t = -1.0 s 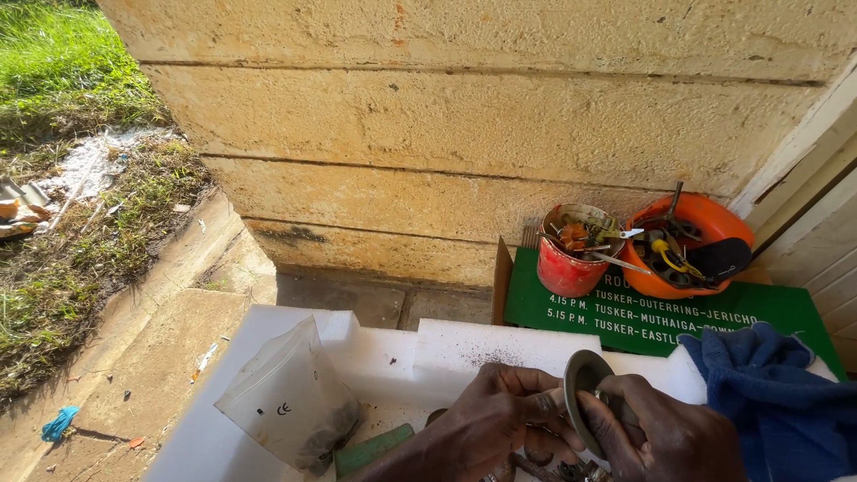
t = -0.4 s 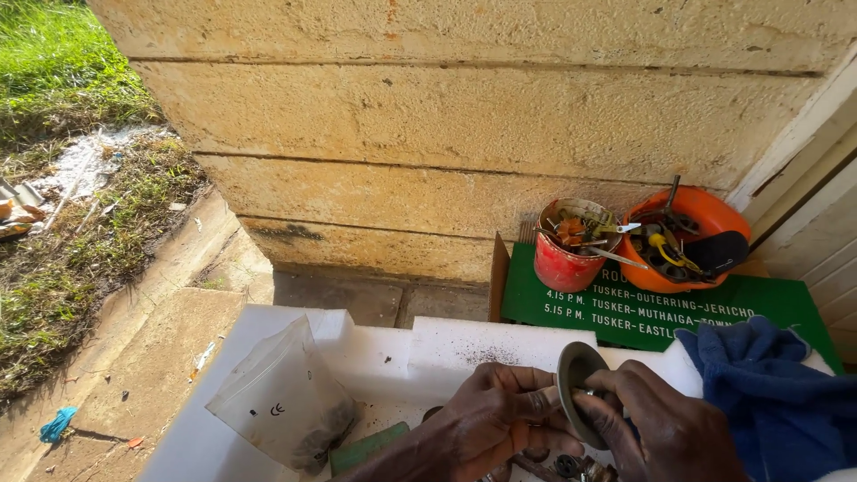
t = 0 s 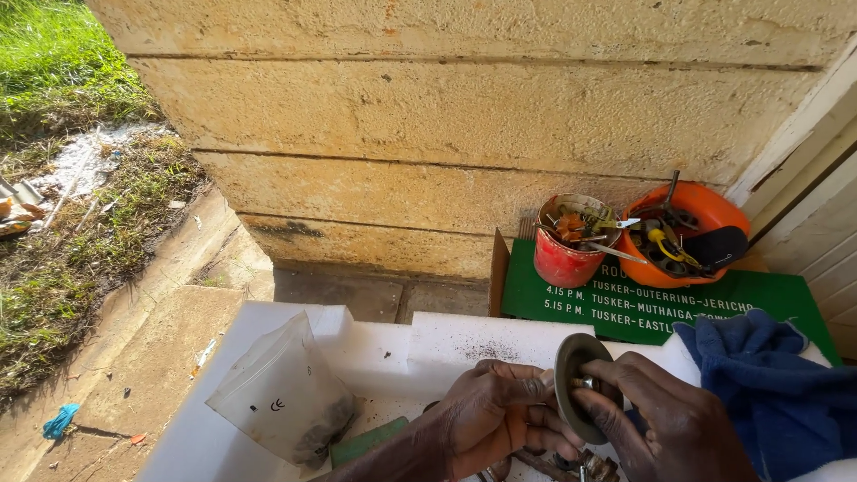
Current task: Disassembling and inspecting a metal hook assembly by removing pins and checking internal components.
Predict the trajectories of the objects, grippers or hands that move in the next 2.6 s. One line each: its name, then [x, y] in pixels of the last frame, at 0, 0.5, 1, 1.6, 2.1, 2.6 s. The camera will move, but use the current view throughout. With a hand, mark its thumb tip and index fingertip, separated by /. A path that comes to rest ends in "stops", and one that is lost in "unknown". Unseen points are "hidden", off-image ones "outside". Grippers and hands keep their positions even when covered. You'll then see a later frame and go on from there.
left hand: [561, 379]/[576, 404] [543, 342]/[592, 387] [562, 386]/[582, 384] [562, 403]/[590, 392] stops
right hand: [583, 395]/[581, 367] [582, 389]/[603, 398] [586, 398]/[585, 373] [576, 400]/[588, 377] [578, 404]/[583, 383] [574, 397]/[590, 388]

